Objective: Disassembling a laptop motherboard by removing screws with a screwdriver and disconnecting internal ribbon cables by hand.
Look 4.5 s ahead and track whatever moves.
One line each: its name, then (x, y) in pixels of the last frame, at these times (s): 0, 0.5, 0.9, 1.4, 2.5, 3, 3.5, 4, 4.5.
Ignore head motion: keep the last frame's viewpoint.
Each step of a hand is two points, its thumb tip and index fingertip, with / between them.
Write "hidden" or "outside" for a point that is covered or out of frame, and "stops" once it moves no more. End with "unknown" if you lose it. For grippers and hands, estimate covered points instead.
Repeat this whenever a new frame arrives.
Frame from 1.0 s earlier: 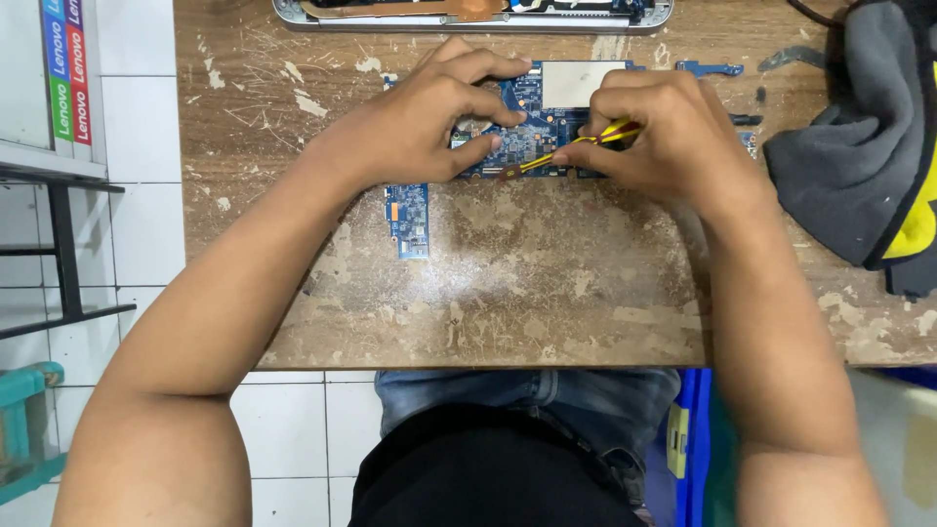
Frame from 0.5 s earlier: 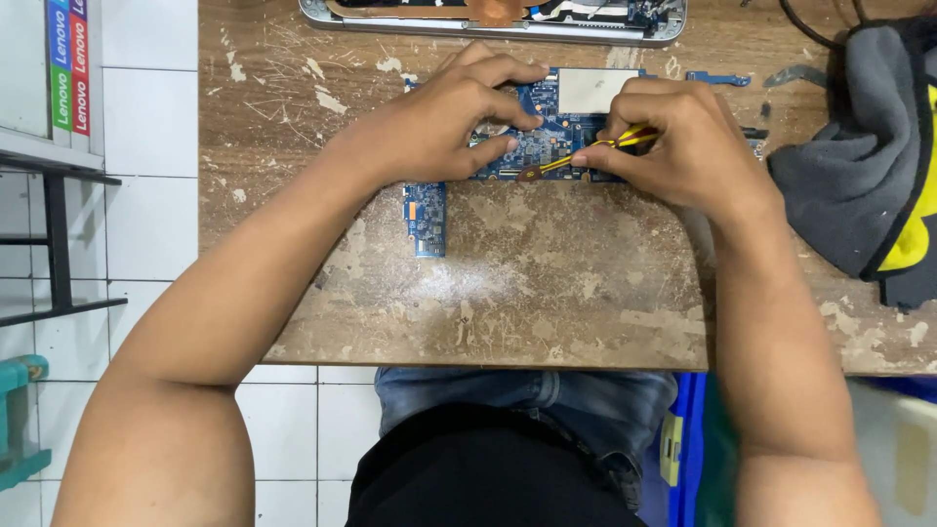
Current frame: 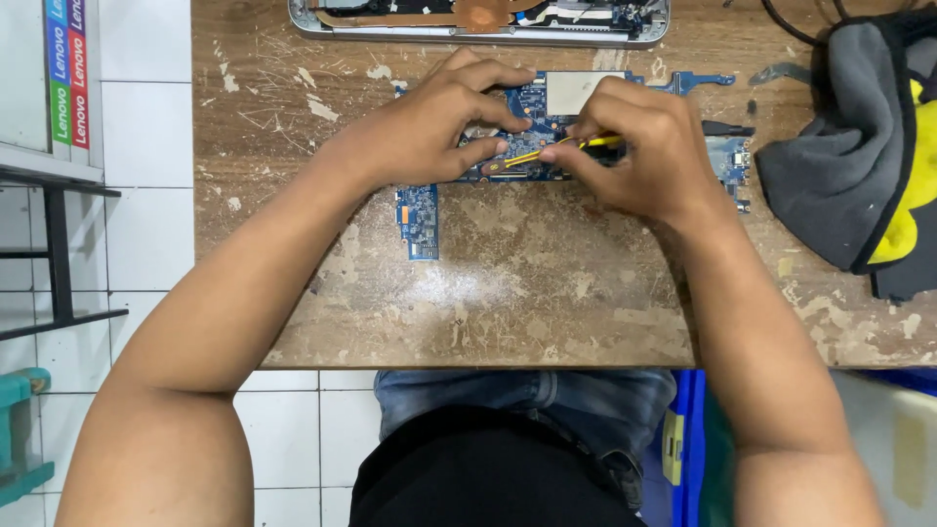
small yellow-handled brush: (556, 151) (547, 165) (546, 169) (544, 171) (495, 187) (495, 185) (495, 186) (490, 187) (467, 187)
left hand: (502, 152)/(528, 130) (498, 181)/(528, 132) (506, 181)/(527, 135) (507, 181)/(527, 133) (505, 95)/(476, 86) (501, 85)/(449, 92) (502, 83)/(442, 90) (498, 79)/(444, 108) (500, 79)/(448, 107)
right hand: (538, 156)/(581, 146) (529, 164)/(569, 157) (528, 169)/(571, 161) (528, 170)/(570, 163) (512, 186)/(489, 181) (510, 191)/(490, 177) (509, 192)/(490, 176) (503, 185)/(494, 185) (473, 189)/(473, 190)

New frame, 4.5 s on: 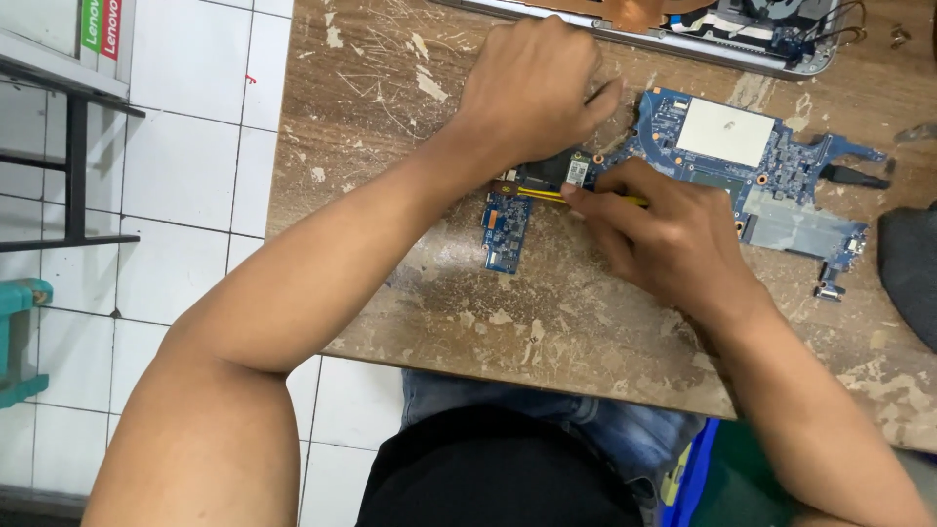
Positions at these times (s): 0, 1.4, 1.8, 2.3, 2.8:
blue laptop motherboard: (681, 165) (686, 166) (685, 167) (706, 163) (707, 162)
small yellow-handled brush: (572, 198) (588, 224) (587, 223) (602, 214) (591, 218)
left hand: (622, 80)/(559, 102) (625, 86)/(563, 100) (652, 110)/(562, 111) (638, 178)/(575, 135) (641, 190)/(573, 134)
right hand: (578, 200)/(579, 203) (599, 231)/(601, 221) (604, 228)/(593, 220) (619, 222)/(612, 208) (600, 228)/(600, 216)

